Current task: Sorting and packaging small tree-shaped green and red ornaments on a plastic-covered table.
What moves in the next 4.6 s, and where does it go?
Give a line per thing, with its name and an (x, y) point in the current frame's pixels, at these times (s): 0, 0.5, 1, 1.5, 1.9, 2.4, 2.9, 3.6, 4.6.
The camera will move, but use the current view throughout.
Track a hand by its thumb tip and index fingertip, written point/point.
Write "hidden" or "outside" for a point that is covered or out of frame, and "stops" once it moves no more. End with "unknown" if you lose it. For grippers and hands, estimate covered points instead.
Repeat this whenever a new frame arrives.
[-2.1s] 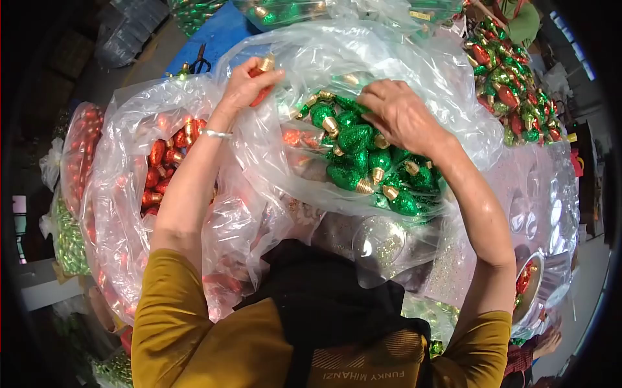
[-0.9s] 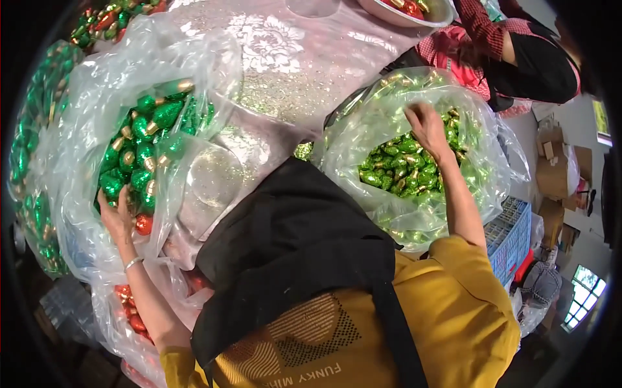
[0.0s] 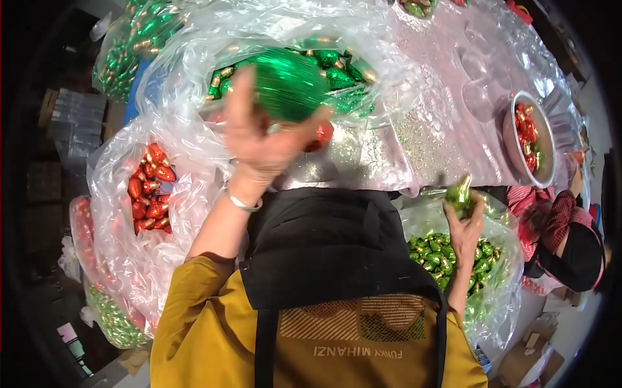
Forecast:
clear plastic tub: (335, 152) (335, 152) (337, 167) (338, 164) (337, 164) (333, 169) (315, 152) (324, 155) (324, 155)
red glitter ornament: (319, 134) (329, 159) (323, 168) stops
dark green glitter ornament: (287, 85) (314, 144) (300, 148) (314, 149) (325, 149) (310, 151) stops
lime green glitter ornament: (461, 198) (335, 118) (336, 146) (327, 143) hidden hidden hidden (336, 143) (336, 143)
left hand: (307, 105)/(256, 68) (315, 154)/(326, 123) (298, 151)/(306, 134) (302, 154)/(311, 130) (302, 160)/(315, 133) (301, 161)/(314, 126) (274, 142)/(290, 109) (204, 127)/(194, 109) (188, 202)/(178, 189)
right hand: (447, 208)/(465, 192) (342, 139)/(334, 99) (340, 154)/(332, 140) (326, 155)/(327, 144) (344, 155)/(336, 144) (333, 148)/(334, 148) (331, 150)/(334, 143) (438, 271)/(445, 266) (342, 75)/(348, 54)

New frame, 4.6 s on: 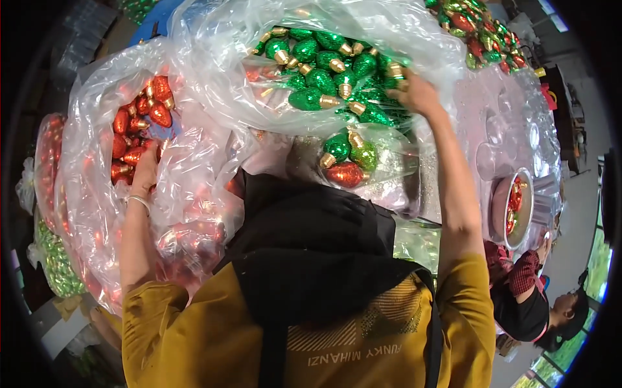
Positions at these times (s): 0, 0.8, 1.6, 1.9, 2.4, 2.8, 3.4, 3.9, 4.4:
dark green glitter ornament: (393, 80) (394, 192) (396, 173) (394, 142) (389, 130) (365, 141) hidden hidden hidden
lime green glitter ornament: hidden (418, 200) (418, 198) (422, 169) (419, 159) hidden hidden hidden hidden
left hand: (172, 158)/(163, 139) (385, 160)/(398, 128) (357, 140)/(353, 139) (355, 142)/(352, 143) (357, 132)/(356, 134) (351, 125)/(351, 127) (362, 121)/(358, 119) (368, 122)/(365, 122) (371, 128)/(368, 128)
right hand: (390, 89)/(403, 71) (394, 222)/(396, 177) (403, 187)/(394, 170) (396, 138)/(398, 136) (387, 133)/(397, 114) (381, 145)/(392, 137) (370, 154)/(373, 153) (378, 162)/(379, 158) (377, 163)/(377, 161)

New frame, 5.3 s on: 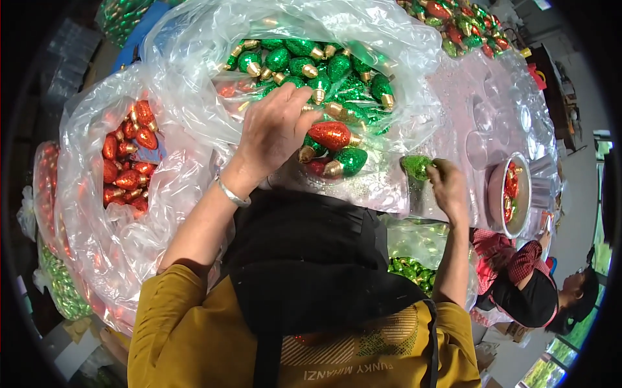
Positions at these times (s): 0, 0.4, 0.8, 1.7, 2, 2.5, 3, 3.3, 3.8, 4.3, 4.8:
clear plastic tub: (332, 153) (325, 157) (322, 157) (326, 161) (327, 166) (331, 160) (329, 152) (324, 154) (317, 156) stops
lime green glitter ornament: (417, 167) (329, 138) (333, 152) (315, 161) (317, 164) (306, 157) (296, 150) stops
dark green glitter ornament: hidden hidden hidden hidden hidden hidden hidden hidden (350, 113) (343, 112) (394, 186)
lime green glitter ornament: hidden hidden hidden hidden hidden hidden hidden hidden (417, 244) (410, 235) (401, 222)
left hand: (316, 111)/(314, 94) (308, 117)/(311, 111) (307, 122)/(308, 122) (313, 122)/(309, 122) (314, 121)/(318, 111) (321, 159)/(330, 138) (303, 155)/(335, 127) (303, 155)/(338, 129) (140, 124)/(135, 109) (167, 201)/(168, 189) (169, 192)/(167, 177)
right hand: (429, 165)/(433, 161) (345, 146)/(359, 142) (344, 130)/(355, 117) (319, 141)/(326, 134) (324, 139)/(330, 129) (322, 146)/(319, 137) (405, 285)/(405, 281) (386, 278)/(396, 268) (431, 230)/(426, 224) (338, 124)/(345, 106) (396, 199)/(389, 161)

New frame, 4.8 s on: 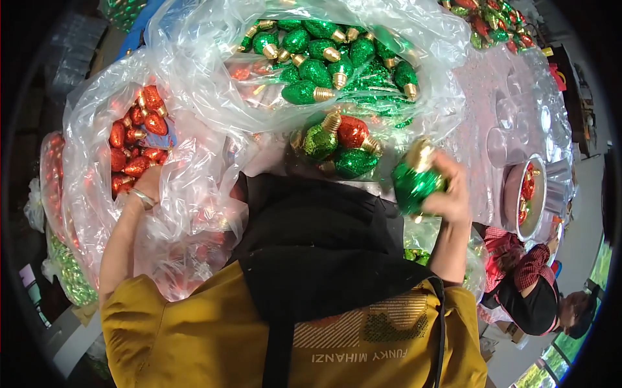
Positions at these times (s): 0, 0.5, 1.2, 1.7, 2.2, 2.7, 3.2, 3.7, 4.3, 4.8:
clear plastic tub: (340, 147) (340, 147) (340, 147) (340, 147) (340, 147) (340, 147) (340, 147) (340, 147) (340, 147) (318, 147)
red glitter ornament: hidden (360, 148) hidden hidden (302, 154) hidden hidden hidden (343, 164) (367, 177)
dark green glitter ornament: (416, 184) (391, 176) (384, 157) (342, 119) (317, 126) (321, 117) (322, 116) (322, 114) (321, 114) hidden
lime green glitter ornament: (419, 221) (408, 204) (394, 199) (382, 176) (368, 152) (353, 128) (352, 130) (359, 121) (350, 117) (353, 127)
left hand: (181, 179)/(179, 163) (344, 153)/(370, 123) (322, 193)/(342, 168) (325, 186)/(339, 169) (331, 184)/(335, 166) (328, 175)/(332, 158) (331, 173)/(335, 156) (326, 169)/(333, 154) (327, 170)/(339, 152) (324, 134)/(350, 114)
right hand: (418, 200)/(413, 159) (395, 194)/(393, 158) (382, 169)/(391, 144) (353, 145)/(331, 123) (333, 133)/(313, 114) (340, 81)/(347, 88) (357, 139)/(361, 120) (359, 144)/(366, 110) (363, 144)/(370, 131) (335, 136)/(343, 127)

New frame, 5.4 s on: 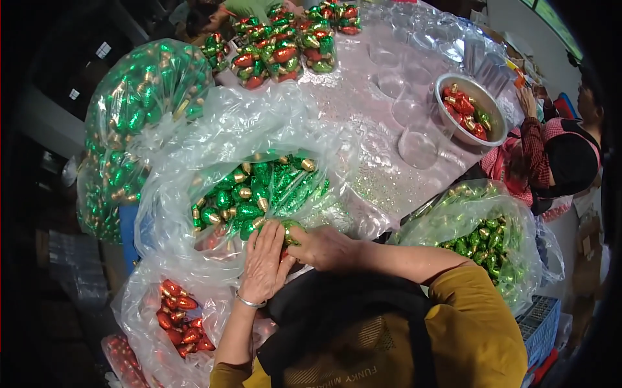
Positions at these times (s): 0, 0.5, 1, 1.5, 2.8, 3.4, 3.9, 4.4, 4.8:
clear plastic tub: (279, 247) (335, 163) (351, 62) (346, 37) hidden hidden hidden hidden hidden
red glitter ornament: (286, 255) (326, 155) (347, 55) (341, 29) hidden hidden hidden hidden hidden
dark green glitter ornament: hidden (315, 135) (348, 43) hidden hidden hidden hidden hidden hidden
lime green glitter ornament: (291, 233) (349, 137) hidden hidden hidden hidden hidden hidden hidden
clear plastic tub: hidden hidden (394, 31) (372, 39) (291, 244) (302, 245) stops
red glitter ornament: hidden hidden hidden hidden hidden hidden hidden (191, 276) (220, 266)
left hand: (290, 254)/(280, 226) (232, 265)/(225, 251) (214, 249)/(212, 242) (209, 213)/(207, 207) (197, 328)/(191, 324) (198, 315)/(197, 308) (154, 297)/(157, 297) (204, 259)/(200, 255) (263, 226)/(258, 216)
right hand: (301, 261)/(300, 251) (359, 159)/(369, 146) (355, 56)/(362, 54) (378, 36)/(381, 35) (317, 249)/(307, 241) (450, 227)/(451, 228) (447, 281)/(449, 276) (460, 284)/(464, 279) (379, 231)/(382, 197)

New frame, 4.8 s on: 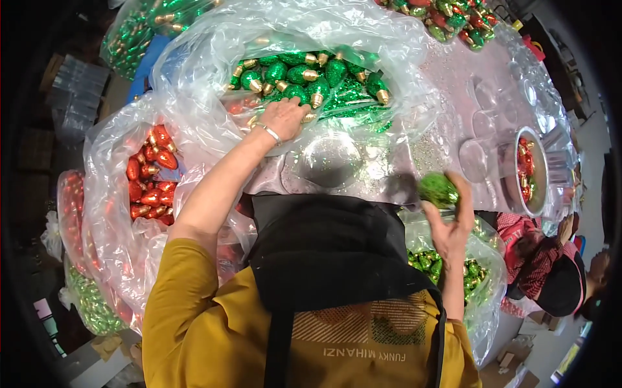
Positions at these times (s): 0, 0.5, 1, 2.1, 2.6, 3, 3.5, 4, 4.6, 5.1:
clear plastic tub: (328, 160) (328, 160) (328, 160) (333, 177) (337, 173) (336, 178) (337, 185) (342, 179) (346, 185) (339, 182)
red glitter ornament: (245, 132) (329, 146) (315, 177) stops
dark green glitter ornament: (294, 113) (349, 141) (336, 161) (336, 156) (331, 147) (326, 172) (330, 151) (329, 168) stops
lime green glitter ornament: (438, 190) (386, 167) (326, 146) hidden hidden hidden hidden (345, 157) hidden hidden
left hand: (300, 122)/(300, 109) (351, 152)/(361, 128) (307, 149)/(304, 139) (319, 151)/(312, 155) (319, 146)/(325, 133) (318, 146)/(326, 131) (320, 148)/(328, 134) (318, 166)/(325, 152) (327, 177)/(332, 164) (318, 166)/(329, 147)
right hand: (423, 203)/(447, 176) (361, 181)/(364, 158) (365, 186)/(365, 174) (344, 175)/(352, 148) (336, 168)/(348, 151) (333, 175)/(329, 162) (335, 188)/(332, 180) (363, 170)/(359, 165) (366, 164)/(363, 161) (345, 169)/(345, 168)

